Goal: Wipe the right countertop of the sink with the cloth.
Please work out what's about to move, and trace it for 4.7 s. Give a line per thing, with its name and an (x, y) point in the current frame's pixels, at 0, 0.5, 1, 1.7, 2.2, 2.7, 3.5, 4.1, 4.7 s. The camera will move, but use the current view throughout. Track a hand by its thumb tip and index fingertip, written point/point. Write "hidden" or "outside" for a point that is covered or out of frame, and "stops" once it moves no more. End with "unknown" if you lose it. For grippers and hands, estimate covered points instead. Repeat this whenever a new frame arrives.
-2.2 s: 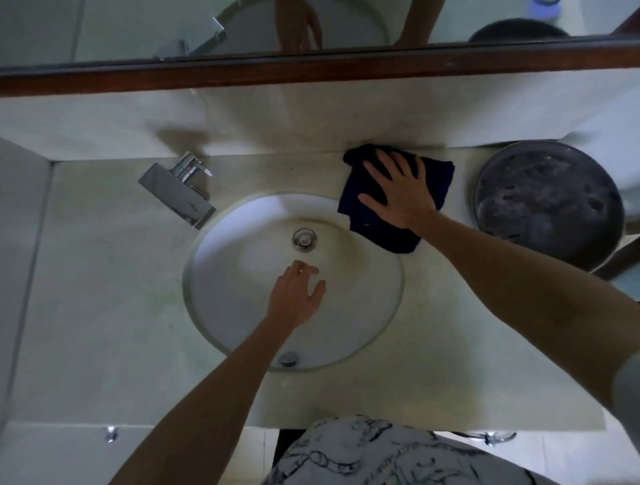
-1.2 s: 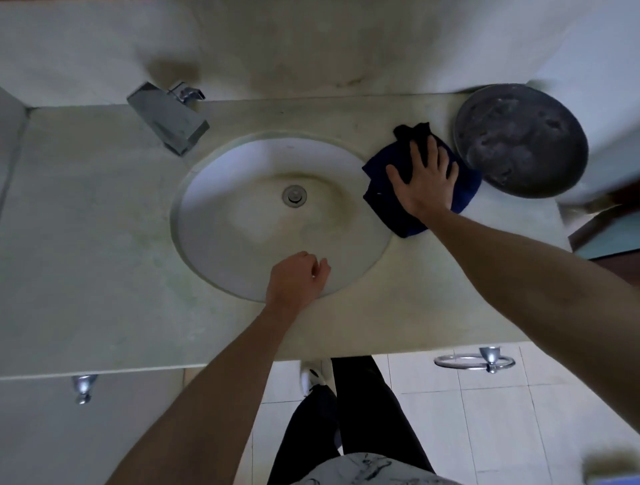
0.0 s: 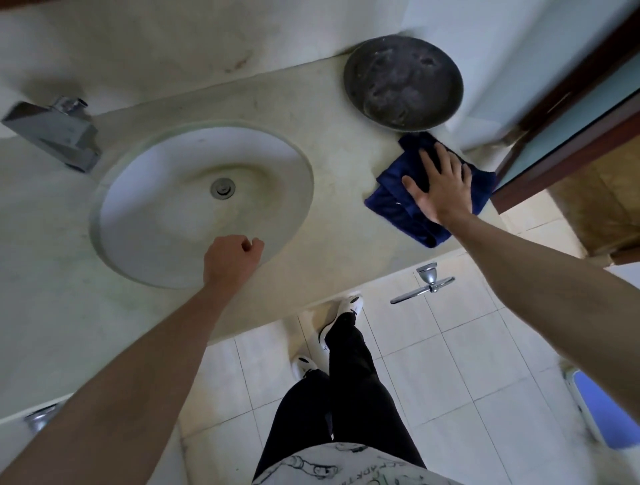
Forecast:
dark blue cloth: (428, 190) (433, 222) (325, 254) (304, 187) (404, 168) (492, 152) (268, 168) (453, 167) (280, 220)
left hand: (255, 242)/(244, 263) (254, 241)/(246, 263) (235, 221)/(249, 254) (219, 216)/(239, 244) (232, 215)/(247, 248) (234, 216)/(247, 251) (231, 217)/(247, 250) (235, 217)/(248, 254) (208, 219)/(239, 245)
right hand: (409, 177)/(425, 153) (411, 208)/(441, 191) (285, 245)/(333, 221) (330, 182)/(319, 179) unknown

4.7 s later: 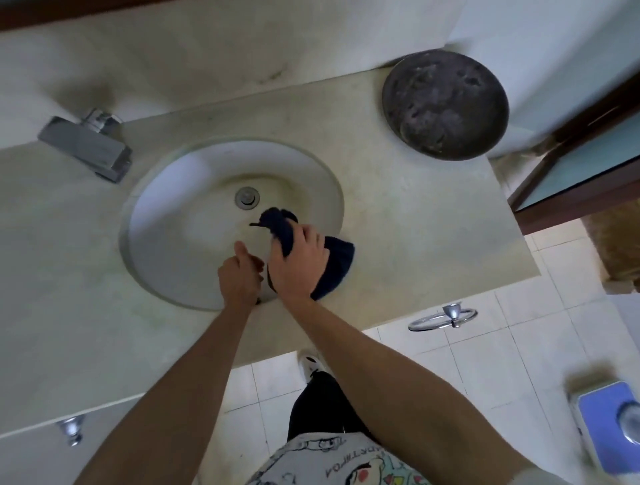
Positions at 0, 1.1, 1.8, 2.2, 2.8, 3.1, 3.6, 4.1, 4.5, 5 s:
dark blue cloth: (308, 250) (171, 257) (224, 197) (188, 206) (117, 200) (143, 180) (236, 127) (311, 161) (262, 126) (324, 180)
left hand: (235, 241)/(264, 268) (92, 262)/(108, 258) (205, 196)/(209, 201) (186, 238)/(180, 223) (188, 280)/(184, 272) (187, 279)/(184, 272) (191, 277)/(190, 274) stops
right hand: (275, 239)/(282, 229) (168, 246)/(170, 232) (200, 171)/(205, 170) (168, 200)/(179, 187) (101, 213)/(112, 192) (131, 189)/(143, 169) (221, 127)/(241, 111) (295, 144)/(316, 143) (251, 137)/(260, 114) (316, 188)/(329, 174)

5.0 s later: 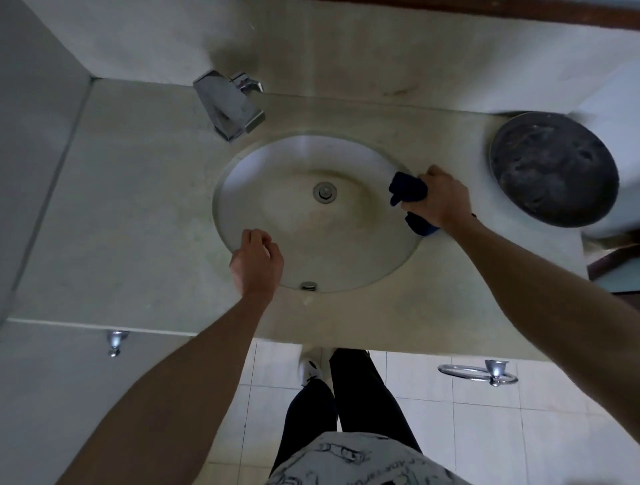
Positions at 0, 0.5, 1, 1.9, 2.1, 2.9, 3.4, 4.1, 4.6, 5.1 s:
dark blue cloth: (414, 200) (360, 274) (264, 275) (255, 209) (247, 233) (317, 162) (318, 153) (396, 197) (346, 258) (256, 257)
left hand: (266, 244)/(267, 243) (249, 241)/(254, 231) (180, 252)/(187, 245) (206, 249)/(205, 244) (207, 249)/(207, 245) (211, 248)/(207, 246) (213, 250)/(210, 248) (215, 251)/(212, 248) (214, 250)/(212, 248) (204, 253)/(209, 248)
right hand: (404, 205)/(420, 196) (341, 273)/(358, 265) (250, 282)/(257, 260) (237, 199)/(248, 185) (227, 224)/(230, 211) (305, 136)/(320, 135) (308, 153)/(312, 135) (385, 180)/(391, 166) (345, 242)/(354, 234) (243, 241)/(250, 234)

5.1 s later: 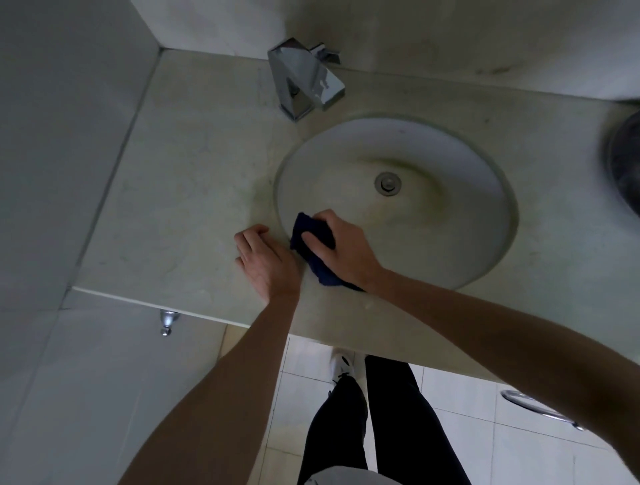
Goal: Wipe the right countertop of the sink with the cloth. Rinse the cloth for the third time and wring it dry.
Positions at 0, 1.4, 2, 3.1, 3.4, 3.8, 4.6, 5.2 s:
dark blue cloth: (318, 250) (391, 146) (365, 144) (339, 139) (336, 143) (334, 158) (340, 155) (334, 152)
left hand: (263, 240)/(267, 236) (397, 160)/(381, 134) (377, 147)/(358, 133) (349, 145)/(339, 143) (354, 138)/(337, 133) (353, 143)/(318, 130) (350, 168)/(326, 135) (352, 146)/(341, 151)
right hand: (307, 232)/(313, 225) (394, 132)/(393, 123) (384, 76)/(375, 84) (378, 122)/(374, 151) (349, 143)/(338, 177) (341, 139)/(323, 155) (335, 159)/(337, 132) (357, 129)/(357, 127)

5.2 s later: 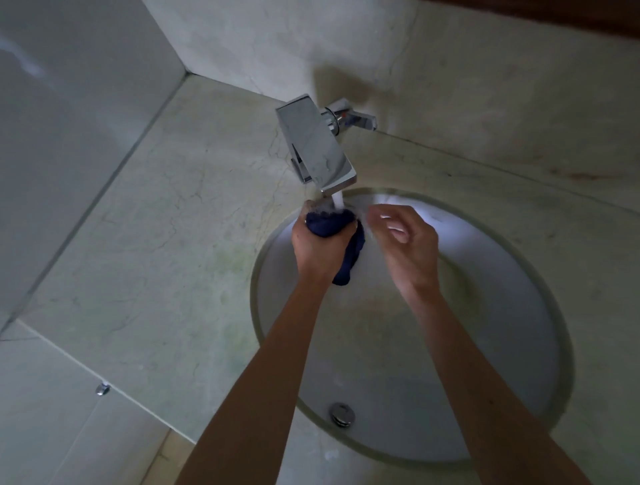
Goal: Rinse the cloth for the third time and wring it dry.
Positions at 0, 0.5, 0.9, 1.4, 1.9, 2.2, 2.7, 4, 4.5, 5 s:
dark blue cloth: (338, 234) (338, 224) (340, 226) (400, 291) (405, 277) (407, 284) (435, 279) (412, 290) (430, 301) (459, 317)
left hand: (361, 231)/(346, 235) (355, 218)/(335, 200) (361, 222)/(330, 196) (415, 253)/(427, 232) (397, 213)/(396, 200) (418, 245)/(418, 241) (402, 220)/(416, 231) (430, 229)/(425, 243) unknown
right hand: (370, 215)/(372, 212) (392, 175)/(384, 165) (367, 158)/(368, 124) (395, 252)/(371, 262) (401, 298)/(372, 300) (394, 307)/(406, 306) (428, 290)/(399, 292) (386, 307)/(395, 309) unknown

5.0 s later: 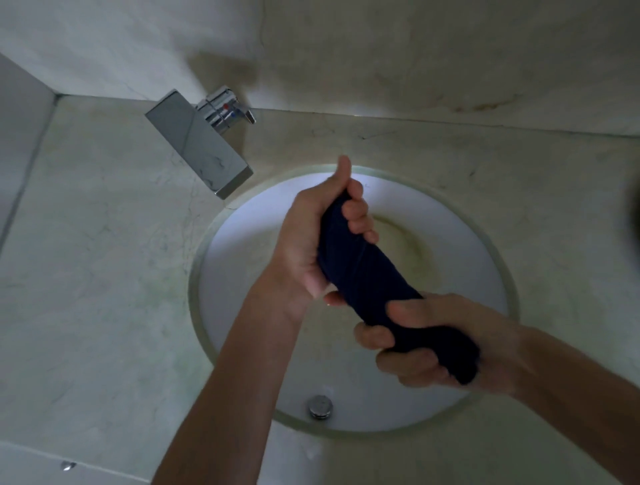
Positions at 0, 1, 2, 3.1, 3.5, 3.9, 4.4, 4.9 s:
dark blue cloth: (380, 288) (360, 267) (373, 224) (416, 225) (427, 200) (405, 141) (405, 193) (385, 258)
left hand: (354, 162)/(360, 196) (358, 217)/(359, 216) (354, 161)/(350, 189) (426, 196)/(409, 160) (380, 158)/(385, 145) (305, 67)/(322, 125) (349, 123)/(333, 145) (329, 298)/(344, 261)
right hand: (384, 324)/(333, 321) (344, 282)/(363, 290) (373, 268)/(386, 260) (387, 295)/(385, 277) (456, 171)/(424, 121) (499, 151)/(457, 99) (474, 173)/(480, 90) (433, 294)/(424, 238)

